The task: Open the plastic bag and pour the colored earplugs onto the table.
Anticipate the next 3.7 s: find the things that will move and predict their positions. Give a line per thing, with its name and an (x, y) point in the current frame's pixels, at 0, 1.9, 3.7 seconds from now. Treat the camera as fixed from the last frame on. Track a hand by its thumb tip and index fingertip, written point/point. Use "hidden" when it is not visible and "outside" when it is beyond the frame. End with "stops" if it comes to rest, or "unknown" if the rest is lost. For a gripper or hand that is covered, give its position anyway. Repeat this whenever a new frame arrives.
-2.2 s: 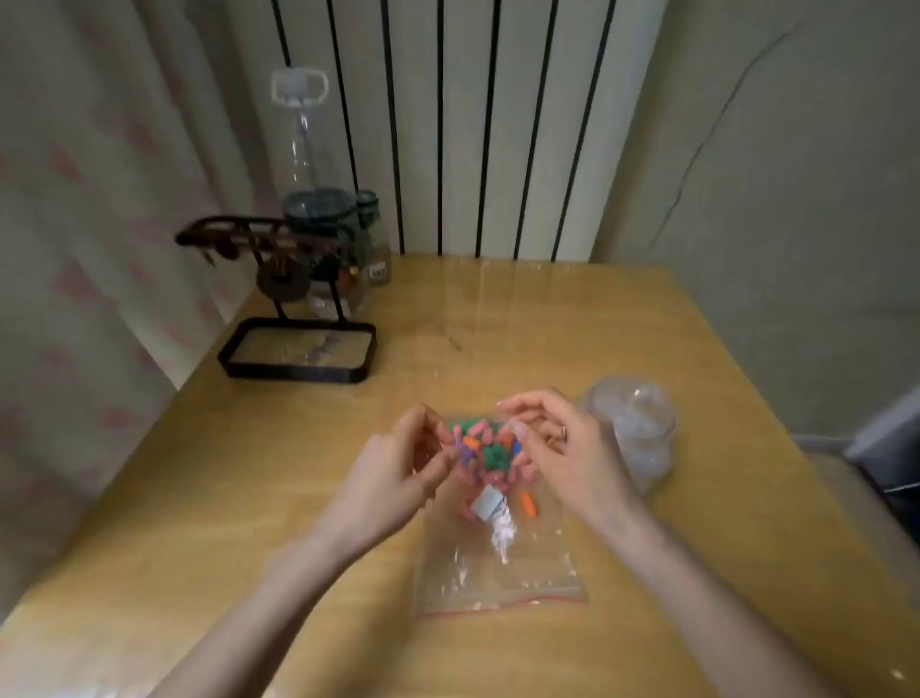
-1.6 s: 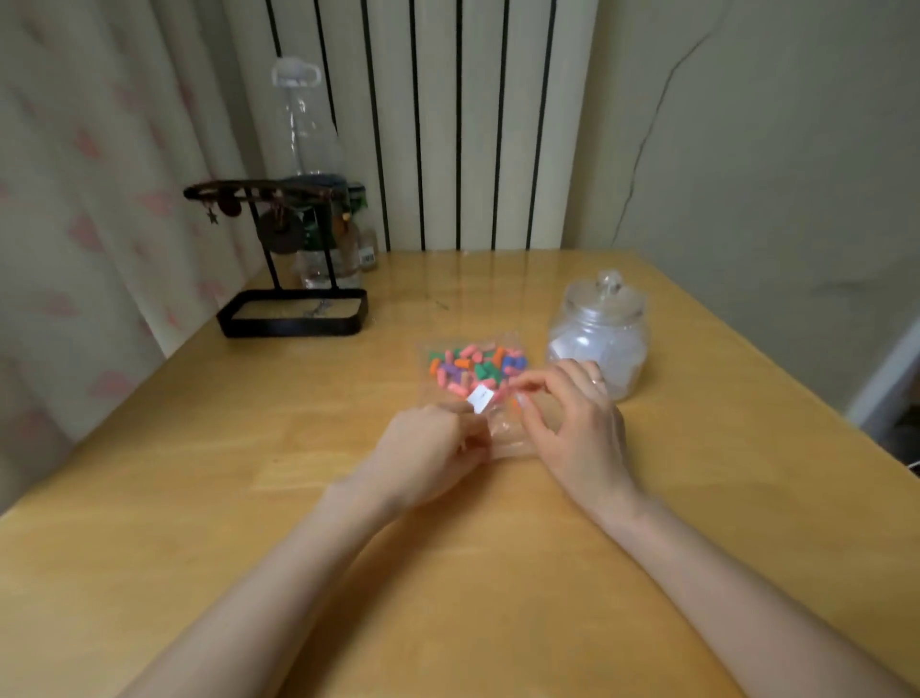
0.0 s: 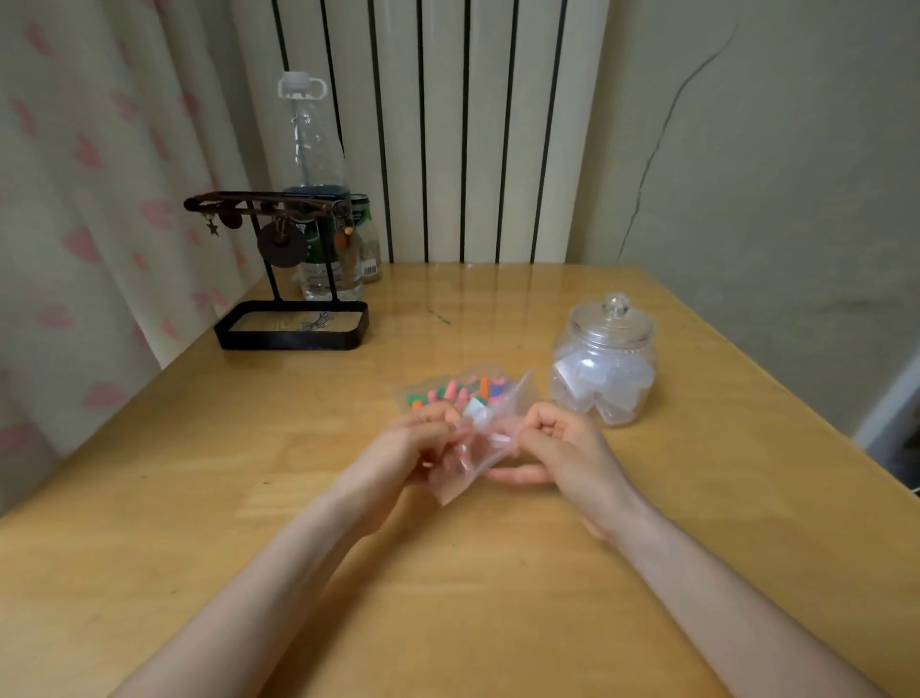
clear plastic zip bag: (469, 429) (400, 432) (400, 424)
bunch of colored earplugs: (457, 396) (386, 451) (397, 459)
left hand: (471, 430)/(458, 442) (313, 360)/(318, 379) (310, 363)/(319, 378)
right hand: (505, 432)/(521, 447) (443, 464)/(426, 475) unknown

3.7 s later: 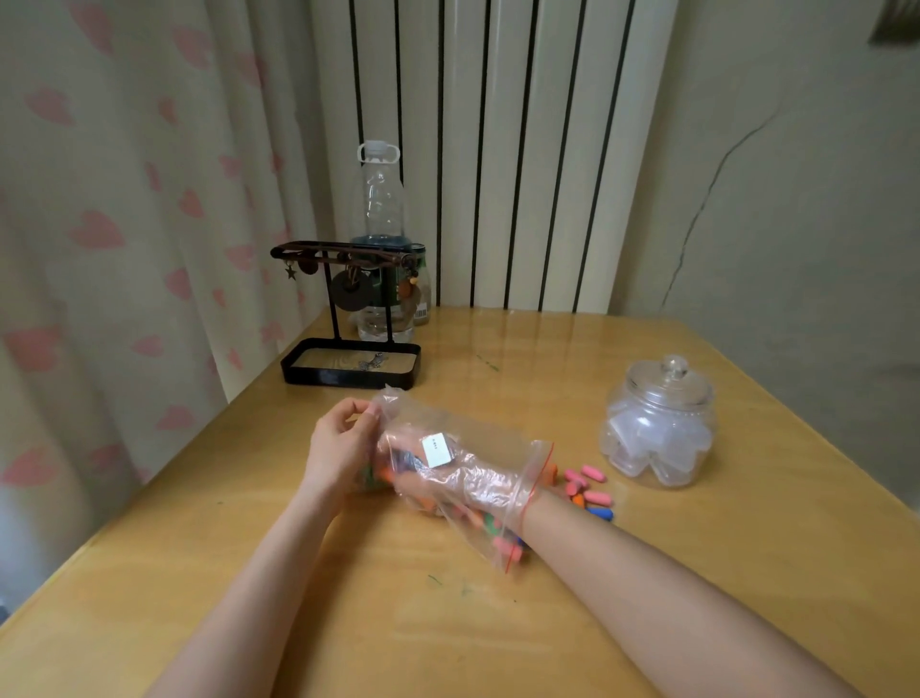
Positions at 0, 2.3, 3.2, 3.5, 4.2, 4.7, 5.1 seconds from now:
clear plastic zip bag: (457, 469) (437, 464) (417, 466) (389, 456) (366, 437) (348, 437) (316, 462)
bunch of colored earplugs: (453, 504) (469, 526) (551, 534) (557, 537) stops
left hand: (376, 404)/(385, 419) (351, 381)/(353, 396) (319, 402)/(324, 416) (274, 408)/(281, 417) (415, 459)/(417, 422) (381, 434)/(368, 412) (418, 399)/(429, 389)

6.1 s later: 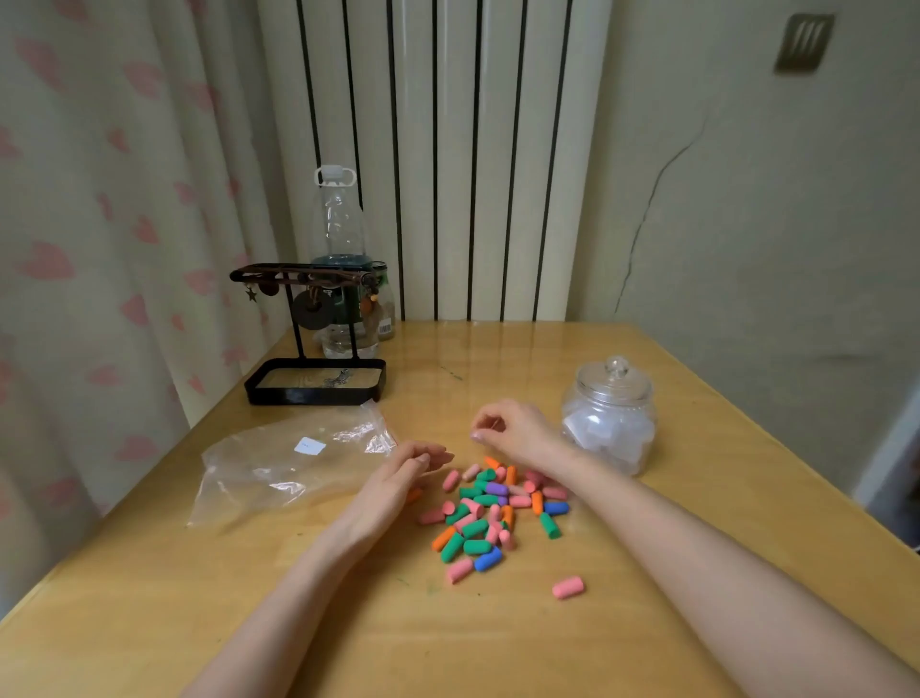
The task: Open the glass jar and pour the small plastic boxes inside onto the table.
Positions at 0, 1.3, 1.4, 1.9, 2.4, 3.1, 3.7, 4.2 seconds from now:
clear round jar: (609, 426) (419, 420) (408, 413) (425, 430) (418, 428) (422, 427) (493, 396) (593, 410)
clear jar lid with knob: (614, 380) (465, 371) (458, 371) (481, 405) (482, 404) (489, 400) (689, 446) (689, 446)
bunch of small plastic boxes: (609, 436) (412, 429) (401, 421) (418, 437) (410, 435) (414, 434) (491, 405) (598, 425)
left hand: (428, 457)/(447, 456) (370, 382)/(427, 389) (358, 375)/(414, 380) (375, 382)/(427, 400) (381, 380)/(421, 392) (384, 381)/(423, 397) (483, 352)/(489, 355) (629, 386)/(577, 346)
right hand: (472, 435)/(471, 434) (434, 414)/(440, 346) (441, 429)/(444, 321) (484, 455)/(428, 370) (453, 450)/(438, 360) (458, 432)/(468, 341) (624, 416)/(640, 389) (626, 419)/(613, 419)

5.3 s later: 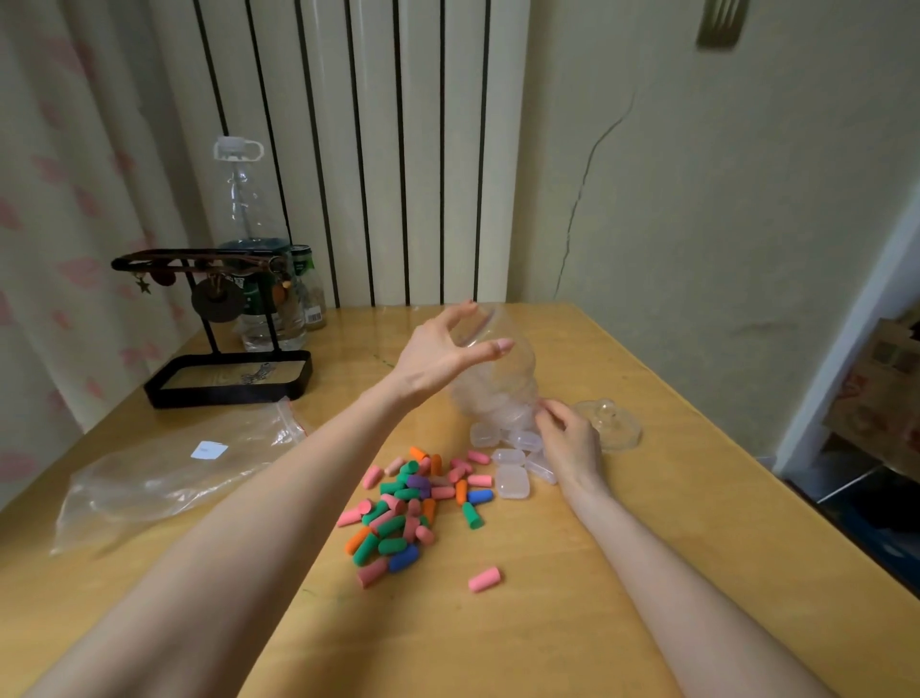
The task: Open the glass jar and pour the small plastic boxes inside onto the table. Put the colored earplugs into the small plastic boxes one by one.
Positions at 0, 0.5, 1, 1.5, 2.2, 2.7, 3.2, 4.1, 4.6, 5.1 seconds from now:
clear round jar: (493, 374) (489, 367) (441, 299) (386, 378) (379, 381) stops
small translucent hinged box: hidden hidden (544, 465) (544, 465) (544, 465) (549, 464) (415, 471) (384, 481) (390, 498) (398, 507)
left hand: (511, 345)/(483, 303) (516, 345)/(489, 298) (417, 261)/(413, 272) (345, 387)/(349, 390) (403, 393)/(338, 350) (402, 415)/(401, 385) (442, 508)/(429, 426) (411, 474)/(415, 430) (405, 482)/(423, 465) (414, 494)/(430, 470)
right hand: (538, 409)/(528, 403) (544, 402)/(525, 410) (547, 395)/(525, 402) (551, 399)/(529, 403) (564, 431)/(560, 405) (536, 485)/(533, 441) (414, 450)/(417, 440) (399, 508)/(411, 487) (419, 511)/(423, 481) (424, 520)/(423, 483)

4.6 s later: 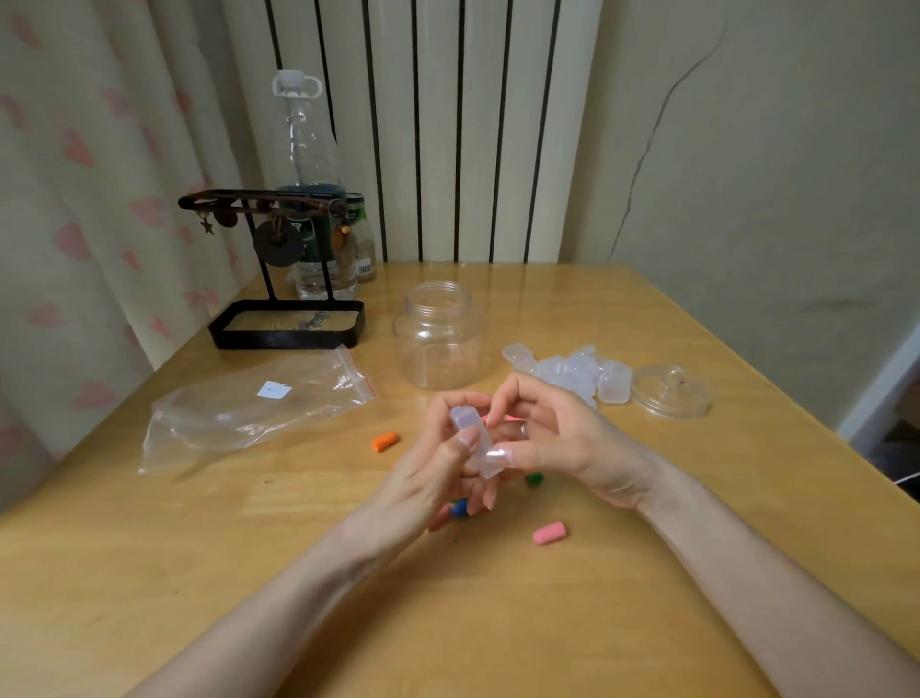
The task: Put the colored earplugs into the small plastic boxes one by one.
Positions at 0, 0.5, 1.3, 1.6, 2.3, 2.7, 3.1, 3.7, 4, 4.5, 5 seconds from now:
small translucent hinged box: (477, 440) (484, 450) (480, 453) (477, 448) (378, 331) (323, 338) (333, 344) (342, 332) (347, 335) (396, 362) (402, 387)
pale pink earplug: hidden hidden hidden hidden (449, 415) (449, 415) (449, 415) (449, 415) (446, 412) (434, 325) (406, 369)
pale pink earplug: hidden hidden hidden hidden hidden hidden (498, 431) (445, 382) (443, 365) (440, 329) (421, 396)
left hand: (483, 428)/(493, 415) (492, 441)/(501, 420) (481, 441)/(500, 421) (489, 437)/(502, 414) (370, 339)/(377, 310) (311, 337)/(309, 336) (322, 342)/(323, 338) (318, 331)/(336, 322) (319, 329)/(340, 320) (372, 350)/(398, 353) (384, 362)/(431, 377)
right hand: (494, 458)/(496, 429) (500, 468)/(496, 431) (495, 463)/(498, 432) (482, 454)/(494, 425) (505, 373)/(489, 373) (490, 402)/(479, 405) (495, 435)/(491, 431) (436, 395)/(430, 386) (458, 410)/(441, 411) (430, 337)/(436, 319) (405, 374)/(412, 365)

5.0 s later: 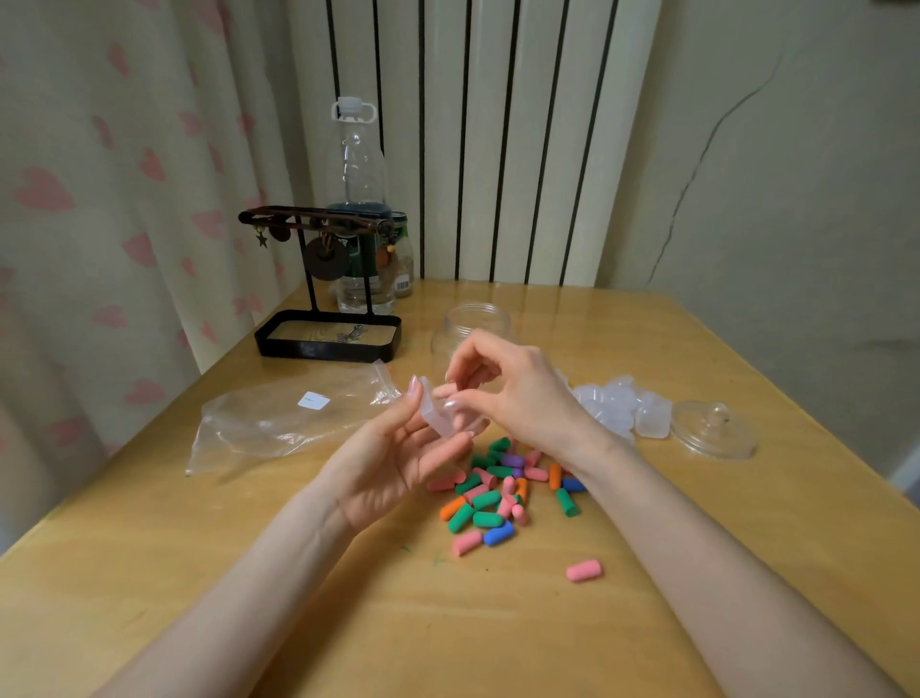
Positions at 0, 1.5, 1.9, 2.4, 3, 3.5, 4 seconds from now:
small translucent hinged box: (441, 409) (459, 414) (437, 420) (464, 369) (485, 402) stops
pale pink earplug: (447, 391) (461, 414) hidden hidden hidden hidden hidden
left hand: (425, 382)/(469, 399) (447, 398)/(491, 415) (450, 416)/(466, 426) (456, 399)/(451, 400) (401, 399)/(409, 393) (454, 436)/(473, 425) (439, 428)/(451, 418)
right hand: (446, 396)/(453, 387) (454, 369)/(452, 360) (461, 454)/(447, 377) (453, 394)/(465, 341) (492, 357)/(487, 351) (544, 398)/(528, 394) (555, 398)/(548, 391)

